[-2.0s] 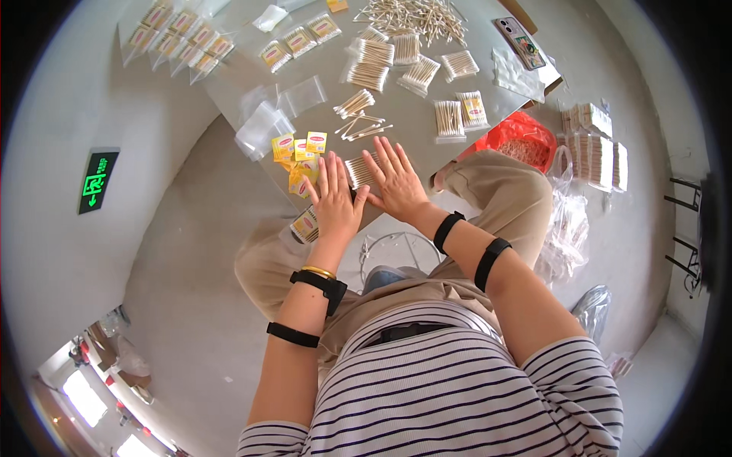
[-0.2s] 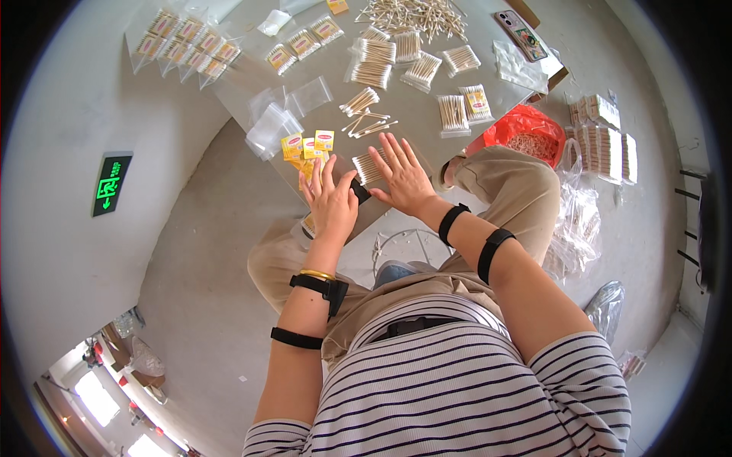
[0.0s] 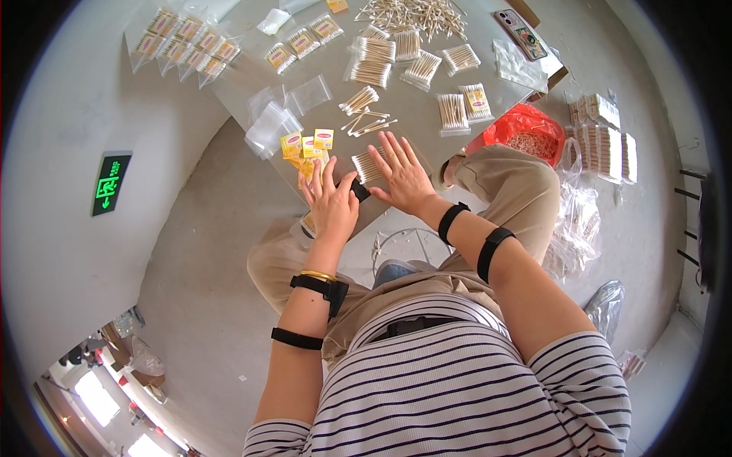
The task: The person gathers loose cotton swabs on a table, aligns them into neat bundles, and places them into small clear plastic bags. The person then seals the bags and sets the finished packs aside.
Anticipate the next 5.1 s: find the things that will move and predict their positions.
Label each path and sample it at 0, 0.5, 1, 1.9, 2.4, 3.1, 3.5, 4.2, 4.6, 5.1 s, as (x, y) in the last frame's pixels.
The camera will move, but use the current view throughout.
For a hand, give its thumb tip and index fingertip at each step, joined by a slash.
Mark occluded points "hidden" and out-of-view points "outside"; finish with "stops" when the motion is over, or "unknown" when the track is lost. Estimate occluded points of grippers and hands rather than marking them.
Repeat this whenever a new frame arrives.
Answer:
row of cotton swabs: hidden hidden hidden (369, 165) (366, 169) (350, 190) (342, 202) (345, 200) (338, 211) hidden
clear plastic bag with yellow label: (307, 226) (307, 226) (307, 226) (307, 226) (322, 219) (320, 218) (319, 218) (318, 221) stops
left hand: (349, 194)/(354, 176) (351, 195)/(354, 177) (351, 198)/(355, 180) (364, 190)/(353, 166) (317, 218)/(309, 214) (298, 208)/(317, 215) (297, 209)/(320, 214) (305, 216)/(322, 222) (306, 216)/(324, 219) (303, 224)/(309, 226)

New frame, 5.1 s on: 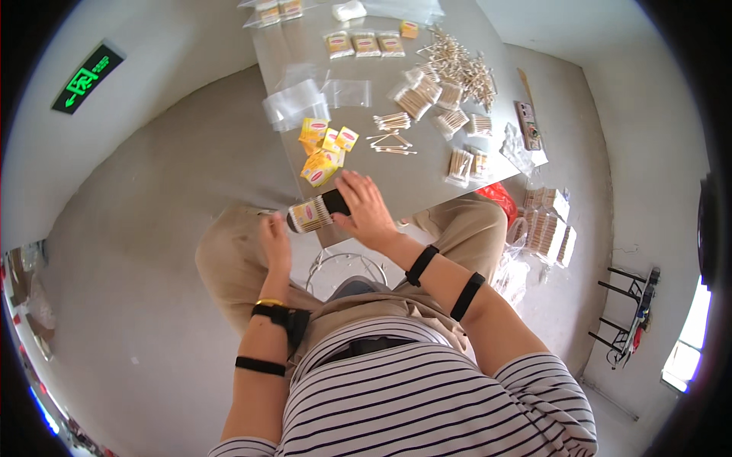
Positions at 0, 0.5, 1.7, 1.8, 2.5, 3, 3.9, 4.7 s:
bunch of loose cotton swabs: (391, 143) (387, 142) (389, 165) (393, 165) stops
left hand: (273, 214)/(275, 219) (357, 201)/(352, 194) (376, 189)/(376, 152) (382, 193)/(382, 155) (385, 191)/(384, 152) (384, 186)/(383, 147) (383, 189)/(384, 150) (385, 181)/(388, 143)
right hand: (335, 217)/(339, 181) (389, 153)/(393, 126) (395, 160)/(394, 155) (397, 156)/(395, 154) (403, 177)/(412, 154) stops

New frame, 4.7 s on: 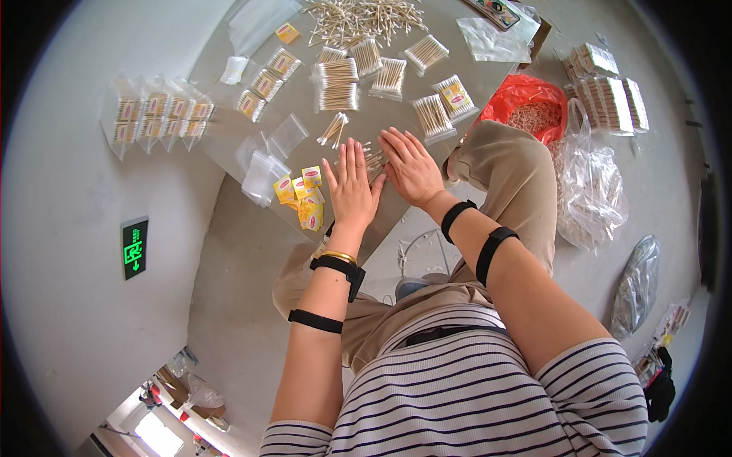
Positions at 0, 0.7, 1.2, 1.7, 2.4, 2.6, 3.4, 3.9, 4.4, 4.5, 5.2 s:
right hand: (387, 164)/(382, 139) (387, 165)/(382, 138) (387, 165)/(382, 138) (388, 164)/(382, 138) (388, 165)/(382, 137) (386, 166)/(381, 135) (386, 181)/(380, 144) (396, 175)/(397, 155) (387, 177)/(392, 167) (387, 179)/(390, 168) (386, 173)/(381, 167)

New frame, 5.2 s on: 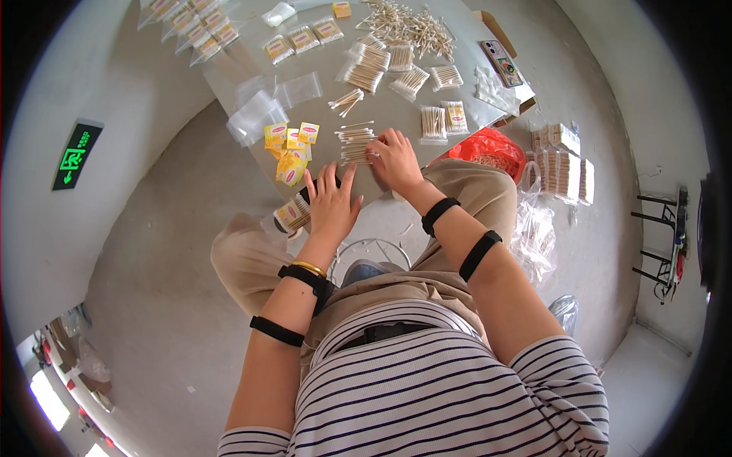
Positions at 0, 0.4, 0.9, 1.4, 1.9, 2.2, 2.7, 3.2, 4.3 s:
single cotton swab: hidden hidden (348, 162) (368, 267) (439, 400) (438, 345) hidden hidden hidden
single cotton swab: hidden hidden hidden hidden hidden hidden hidden (429, 82) (385, 139)
left hand: (358, 198)/(352, 162) (360, 192)/(354, 157) (337, 166)/(327, 158) (347, 272)/(342, 287) (438, 391)/(410, 422) (442, 344)/(433, 376) (361, 246)/(346, 222) (354, 207)/(348, 192) (362, 218)/(358, 203)
right hand: (371, 158)/(370, 152) (368, 152)/(369, 149) (360, 165)/(360, 157) (382, 256)/(397, 253) (432, 383)/(478, 396) (437, 328)/(468, 333) (535, 182)/(542, 174) (433, 75)/(432, 75) (390, 142)/(388, 139)

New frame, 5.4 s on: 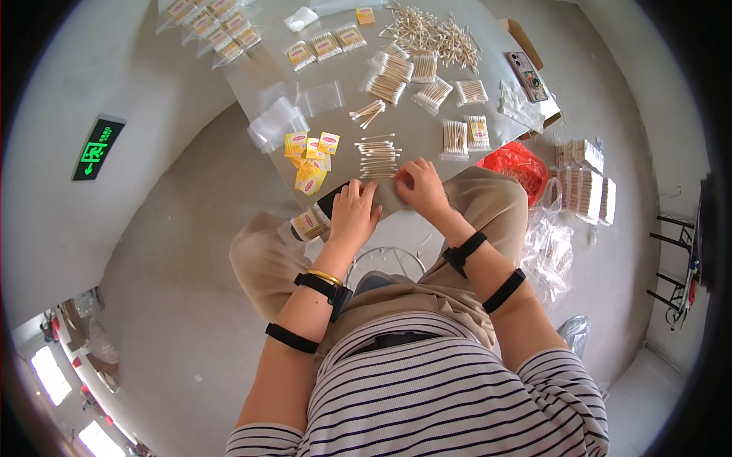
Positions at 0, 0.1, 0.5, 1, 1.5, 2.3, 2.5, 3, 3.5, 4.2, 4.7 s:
left hand: (377, 209)/(374, 182) (377, 209)/(376, 179) (377, 207)/(378, 173) (377, 208)/(379, 173) (378, 207)/(379, 173) (379, 206)/(379, 173) (379, 207)/(379, 173) (380, 199)/(374, 165) (376, 178)/(361, 148) (380, 186)/(352, 152) (375, 188)/(359, 154)
right hand: (401, 184)/(400, 177) (395, 187)/(393, 177) (393, 187)/(385, 171) (390, 179)/(383, 165) (390, 173)/(385, 160) (391, 163)/(386, 150) (391, 161)/(386, 148) (393, 160)/(386, 150) (395, 181)/(404, 145) (365, 191)/(376, 152) (364, 192)/(375, 150)

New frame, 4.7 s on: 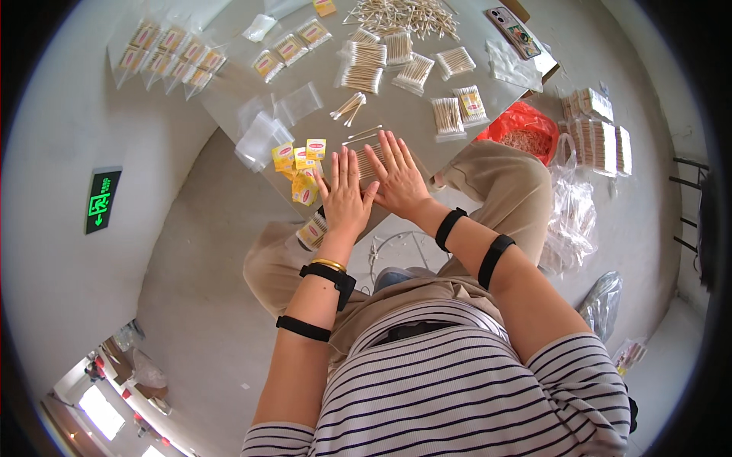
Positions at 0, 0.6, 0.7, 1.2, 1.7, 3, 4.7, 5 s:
clear plastic bag with yellow label: (310, 233) (310, 233) (310, 233) (319, 228) (324, 227) (322, 228) hidden hidden
bunch of loose cotton swabs: (366, 162) (365, 164) (365, 163) (350, 192) hidden (338, 214) hidden hidden
single cotton swab: (360, 139) (360, 139) (360, 139) (335, 153) (331, 160) (331, 160) hidden hidden
left hand: (376, 183)/(351, 152) (320, 200)/(288, 181) (295, 218)/(270, 205) (288, 225)/(303, 227) (293, 220)/(314, 217) (297, 223)/(309, 229) (362, 156)/(350, 140) (378, 129)/(349, 96)
right hand: (365, 189)/(367, 144) (366, 186)/(369, 142) (366, 183)/(369, 141) (360, 206)/(347, 170) unknown

